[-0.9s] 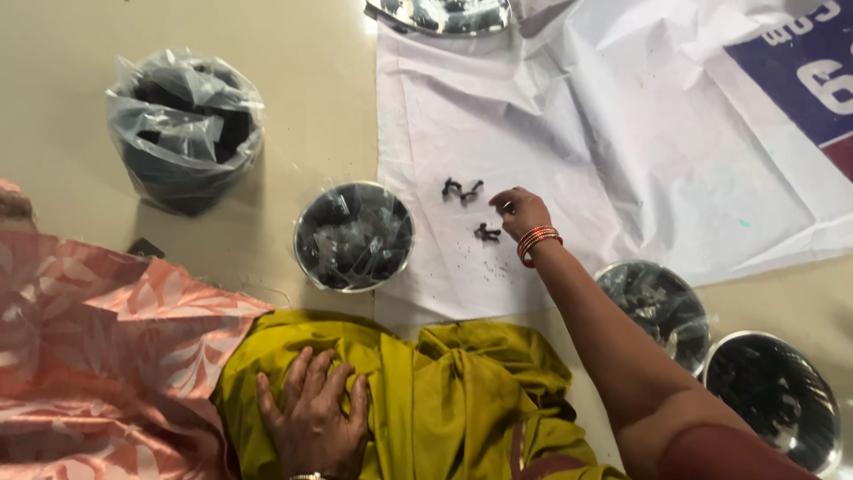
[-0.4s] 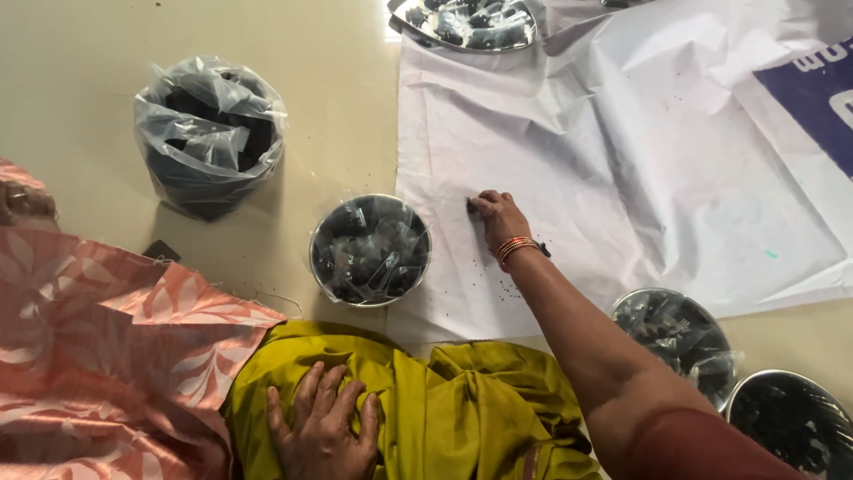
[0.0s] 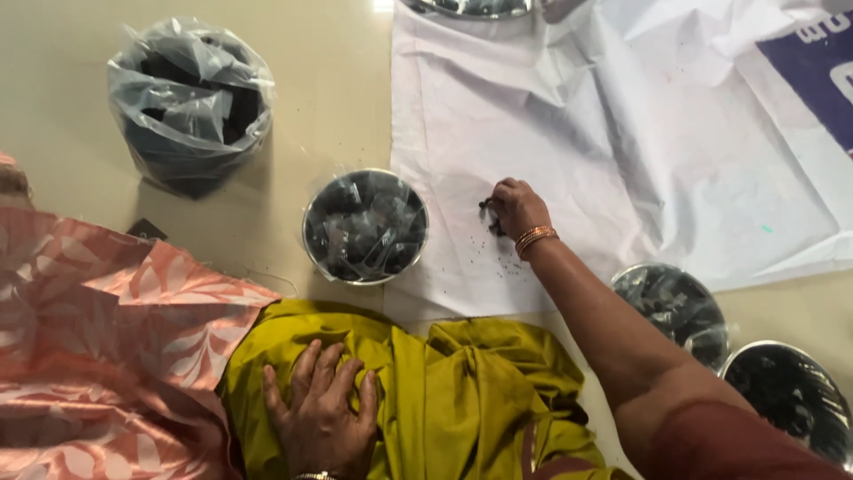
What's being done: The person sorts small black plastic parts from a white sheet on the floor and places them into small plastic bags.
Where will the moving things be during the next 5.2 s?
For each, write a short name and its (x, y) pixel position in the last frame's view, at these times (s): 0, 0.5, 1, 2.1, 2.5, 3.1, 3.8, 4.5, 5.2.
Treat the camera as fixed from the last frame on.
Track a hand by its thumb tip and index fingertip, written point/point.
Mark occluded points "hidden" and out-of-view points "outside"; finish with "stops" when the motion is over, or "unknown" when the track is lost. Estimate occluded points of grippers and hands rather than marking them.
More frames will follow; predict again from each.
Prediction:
small black plastic part: hidden hidden hidden hidden (552, 217) (570, 208) stops
small black plastic part: (486, 204) (511, 203) (511, 203) (511, 203) (511, 203) (515, 217) (493, 219) (484, 197) (484, 197)
small black plastic part: hidden hidden hidden hidden hidden hidden hidden (509, 201) (457, 208)
right hand: (495, 198)/(494, 199) (528, 192)/(514, 171) (490, 209)/(484, 208) (550, 223)/(536, 210) (554, 230)/(531, 210) (512, 227)/(502, 222) (486, 222)/(484, 218) (508, 192)/(506, 191) (507, 204)/(509, 194)

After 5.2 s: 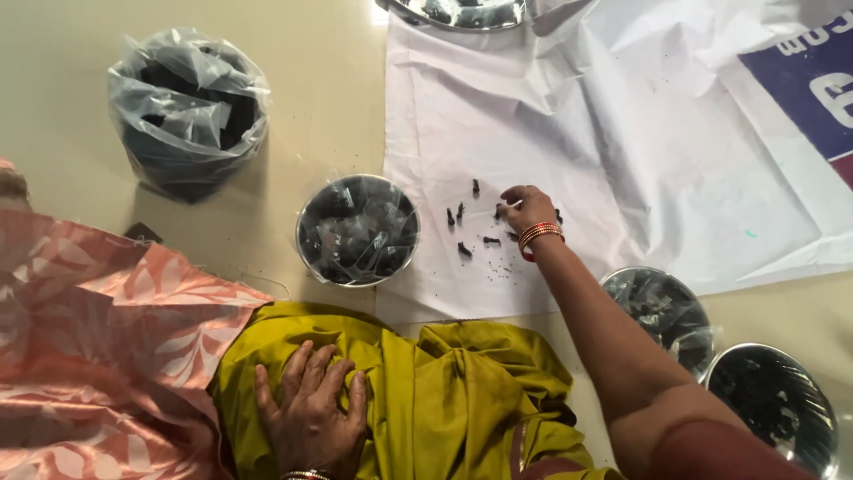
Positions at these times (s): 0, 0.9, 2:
right hand: (500, 209)/(503, 200) (501, 236)/(481, 220) (538, 232)/(534, 225)

